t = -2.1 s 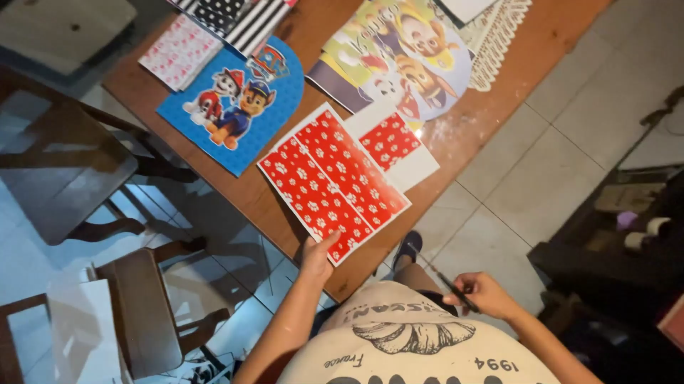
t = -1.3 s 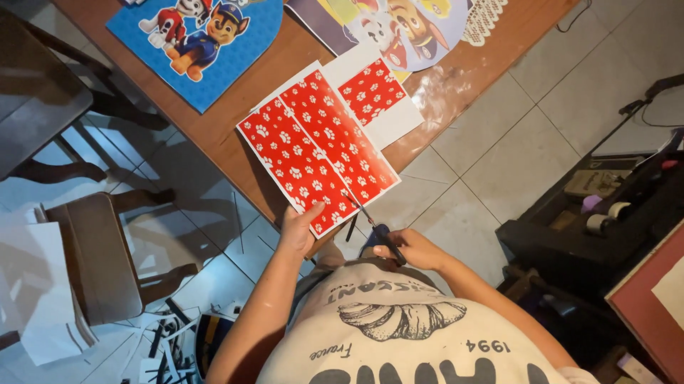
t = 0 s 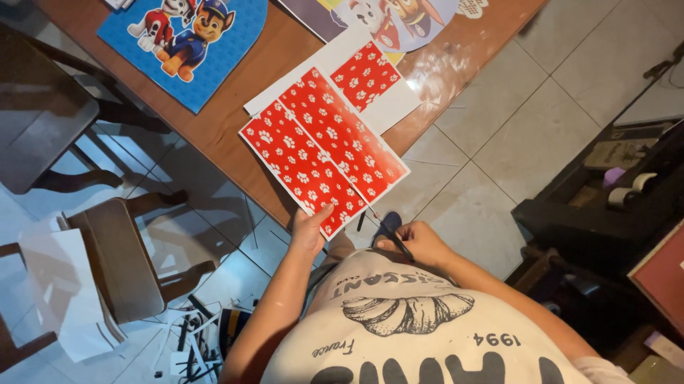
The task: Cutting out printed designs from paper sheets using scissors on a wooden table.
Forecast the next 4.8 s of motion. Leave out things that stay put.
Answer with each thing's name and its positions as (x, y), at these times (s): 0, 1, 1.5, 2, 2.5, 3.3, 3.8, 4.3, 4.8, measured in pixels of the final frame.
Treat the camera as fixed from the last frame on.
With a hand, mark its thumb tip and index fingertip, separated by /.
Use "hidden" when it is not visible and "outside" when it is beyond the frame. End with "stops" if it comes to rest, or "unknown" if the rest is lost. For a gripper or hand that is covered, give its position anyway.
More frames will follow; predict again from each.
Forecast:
black-handled scissors: (389, 234) (388, 234) (380, 227) (389, 221) (419, 225) (433, 231) (432, 232) (448, 234) (455, 226)
red paw-print paper sheet: (323, 153) (333, 165) (335, 165) (332, 164) (331, 102) (340, 104) (347, 115) (368, 138) (382, 134)
left hand: (335, 204)/(320, 193) (346, 216)/(332, 203) (350, 221)/(337, 207) (318, 169)/(304, 156) (313, 175)/(295, 157) (324, 201)/(299, 159) (331, 213)/(316, 173) (331, 204)/(309, 152) (344, 222)/(311, 150)
right hand: (383, 246)/(400, 253) (379, 244)/(395, 251) (371, 240)/(387, 245) (383, 238)/(399, 240) (392, 253)/(412, 238) (420, 255)/(437, 242) (411, 253)/(442, 244) (421, 264)/(427, 235) (430, 251)/(454, 230)

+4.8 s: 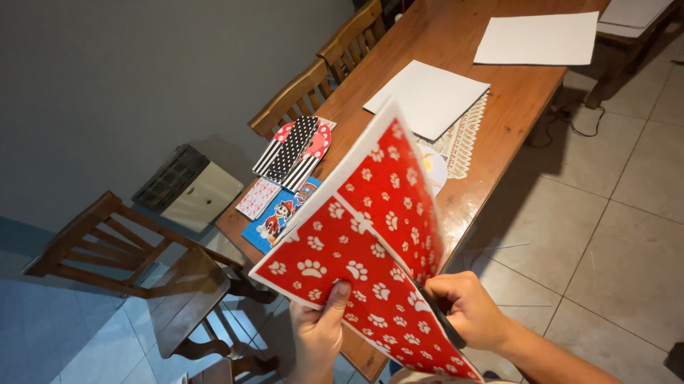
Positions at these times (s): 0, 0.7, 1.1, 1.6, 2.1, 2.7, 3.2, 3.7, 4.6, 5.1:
black-handled scissors: (433, 304) (428, 301) (426, 306) (421, 304) (421, 309) (405, 321) (383, 347) outside (363, 251) (362, 325)
red paw-print paper sheet: (358, 245) (366, 272) (379, 291) (382, 293) (383, 301) (364, 333) outside outside (303, 298) outside
red paw-print paper strip: hidden hidden hidden hidden hidden hidden (312, 320) outside hidden hidden
left hand: (341, 291)/(328, 260) (315, 288)/(321, 215) (341, 270)/(383, 238) (344, 277)/(385, 244) (352, 290)/(399, 246) (354, 307)/(380, 256) outside/(238, 338) outside (318, 337)/(324, 310) (294, 349)/(251, 339)
right hand: (413, 321)/(440, 311) (412, 319)/(428, 313) (406, 317)/(435, 310) (405, 321)/(413, 312) (402, 324)/(414, 318) (391, 329)/(396, 320) outside/(363, 371) outside (332, 294)/(332, 291) (362, 371)/(367, 353)

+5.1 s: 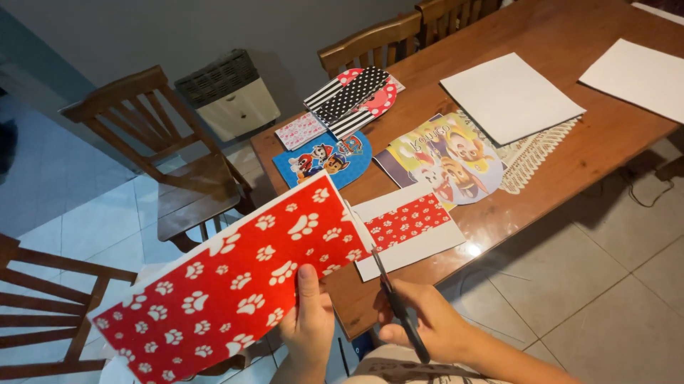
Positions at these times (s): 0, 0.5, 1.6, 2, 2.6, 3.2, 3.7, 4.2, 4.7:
black-handled scissors: (389, 290) (390, 289) (398, 285) (400, 285) (410, 285) (415, 274) (417, 270) (453, 220) (422, 262)
red paw-print paper sheet: (230, 283) (271, 269) (286, 272) (291, 275) (303, 280) (310, 283) (312, 283) (305, 255) (295, 285)
left hand: (316, 284)/(278, 258) (339, 286)/(304, 262) (346, 290)/(304, 264) (344, 291)/(302, 266) (351, 293)/(310, 266) (356, 299)/(315, 275) (354, 301)/(313, 275) (343, 282)/(335, 267) (362, 301)/(322, 267)
right hand: (380, 331)/(380, 316) (379, 323)/(382, 309) (378, 306)/(403, 310) (378, 306)/(395, 308) (387, 300)/(378, 291) (397, 301)/(381, 276) (404, 297)/(398, 294) (425, 264)/(411, 265) (406, 295)/(385, 269)

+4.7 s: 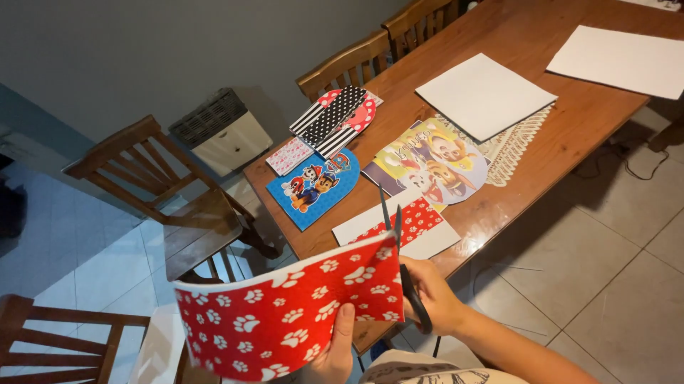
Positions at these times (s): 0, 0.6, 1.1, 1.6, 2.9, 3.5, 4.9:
black-handled scissors: (403, 267) (401, 277) (399, 274) (424, 226) (409, 275) (399, 291) (395, 294)
red paw-print paper sheet: (291, 306) (300, 310) (302, 314) (297, 312) (279, 266) (262, 296) (267, 304)
left hand: (357, 313)/(315, 285) (358, 320)/(318, 295) (365, 332)/(352, 309) (354, 329)/(325, 303) (316, 273)/(277, 256) (331, 289)/(278, 275) (319, 302)/(268, 290)
right hand: (389, 301)/(371, 278) (390, 311)/(369, 277) (382, 304)/(366, 279) (402, 255)/(398, 270) (399, 308)/(390, 285) (388, 331)/(390, 311) (383, 331)/(411, 329)

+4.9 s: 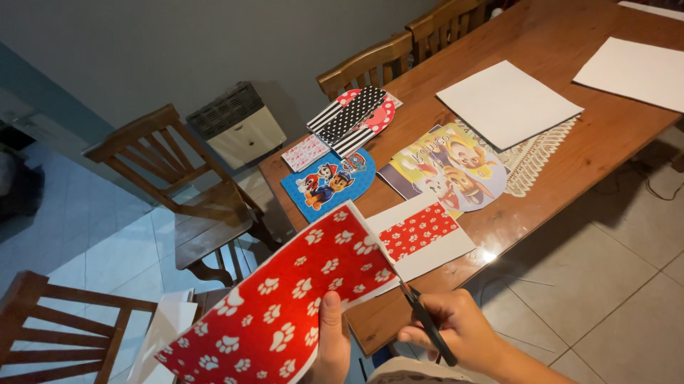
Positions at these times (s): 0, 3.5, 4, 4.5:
black-handled scissors: (413, 299) (515, 219) (458, 157) (415, 317)
red paw-print paper sheet: (283, 299) (348, 273) (410, 264) (277, 231)
right hand: (399, 335)/(426, 335) (461, 244)/(478, 240) (434, 190)/(436, 184) (410, 361)/(400, 326)

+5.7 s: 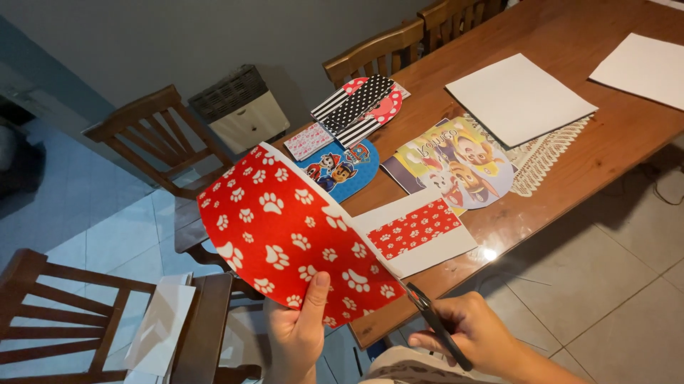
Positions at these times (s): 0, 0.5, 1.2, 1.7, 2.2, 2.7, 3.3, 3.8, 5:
black-handled scissors: (420, 304) (425, 308) (428, 307) (426, 306) (433, 314) (433, 311) (432, 307) (432, 306) (430, 300)
red paw-print paper sheet: (294, 237) (309, 245) (320, 248) (330, 251) (303, 243) (302, 248) (322, 254) (334, 257) (344, 266)
left hand: (326, 281)/(317, 265) (344, 290)/(332, 271) (351, 297)/(333, 281) (360, 305)/(341, 298) (313, 279)/(299, 252) (315, 285)/(294, 256) (329, 285)/(316, 272) (338, 288)/(317, 271) (330, 270)/(311, 250)
right hand: (410, 343)/(435, 341) (413, 334)/(409, 327) (417, 333)/(417, 332) (416, 334)/(418, 333) (417, 348)/(401, 308) (413, 338)/(413, 323) (412, 335)/(394, 303) (409, 331)/(395, 299) (408, 326)/(406, 308)

